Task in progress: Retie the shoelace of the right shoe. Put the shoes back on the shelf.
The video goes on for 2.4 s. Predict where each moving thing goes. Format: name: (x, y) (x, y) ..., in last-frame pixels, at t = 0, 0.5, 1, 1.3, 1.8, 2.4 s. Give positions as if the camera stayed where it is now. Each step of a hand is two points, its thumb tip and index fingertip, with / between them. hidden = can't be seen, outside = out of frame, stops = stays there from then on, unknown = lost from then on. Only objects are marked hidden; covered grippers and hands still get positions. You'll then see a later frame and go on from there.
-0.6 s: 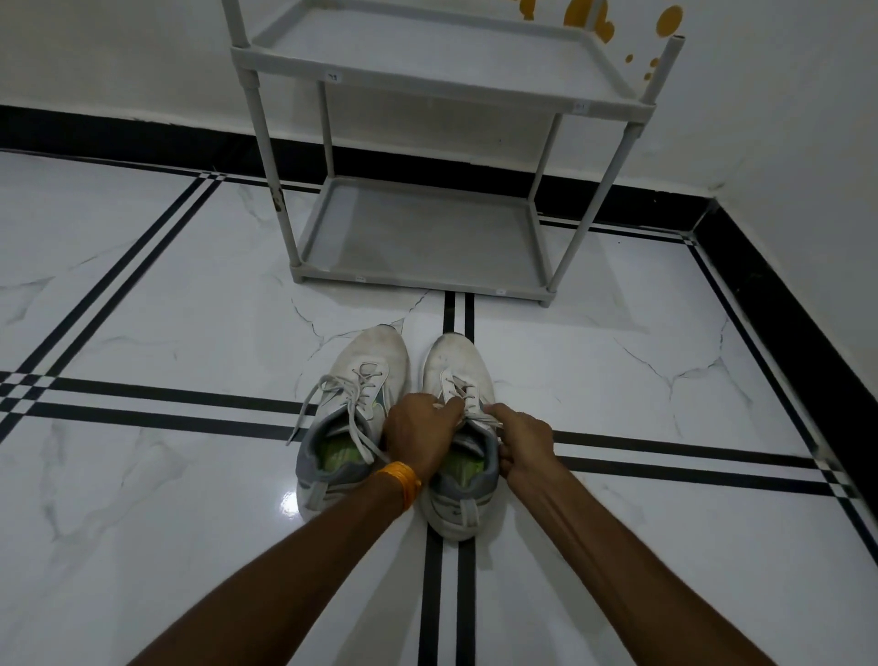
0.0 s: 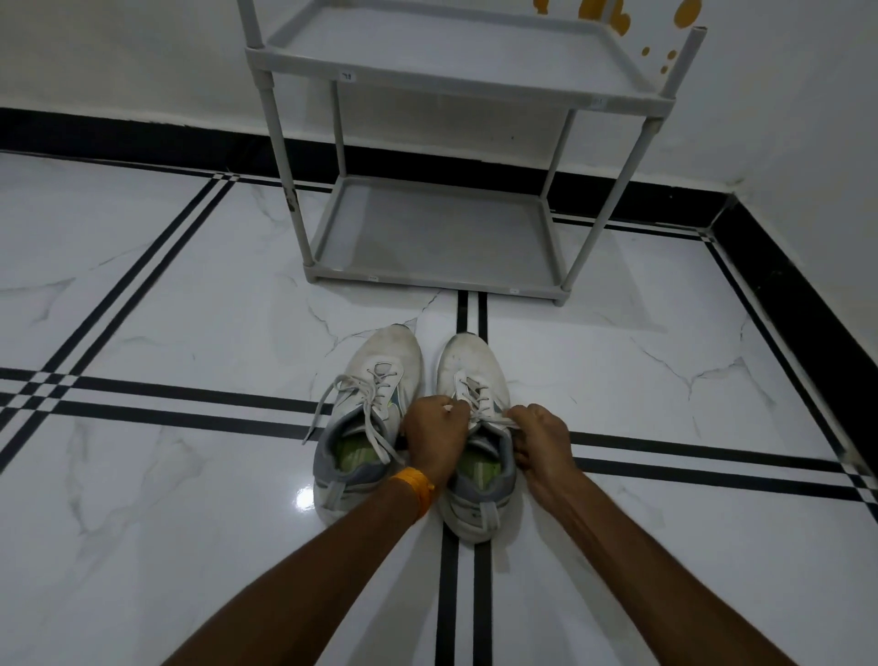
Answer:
white sneaker (left foot): (368, 416) (367, 420) (392, 354) (400, 186) outside outside
white sneaker (right foot): (476, 427) (473, 427) (470, 361) (518, 211) outside outside
white shoelace of the right sneaker: (484, 412) (472, 404) (471, 342) (519, 181) outside outside
left hand: (462, 401)/(460, 428) (345, 440)/(325, 415) (369, 377)/(359, 333) (364, 213)/(350, 168) outside outside
right hand: (508, 413)/(525, 426) (493, 431)/(503, 429) (498, 380)/(500, 344) (569, 227)/(561, 185) outside outside

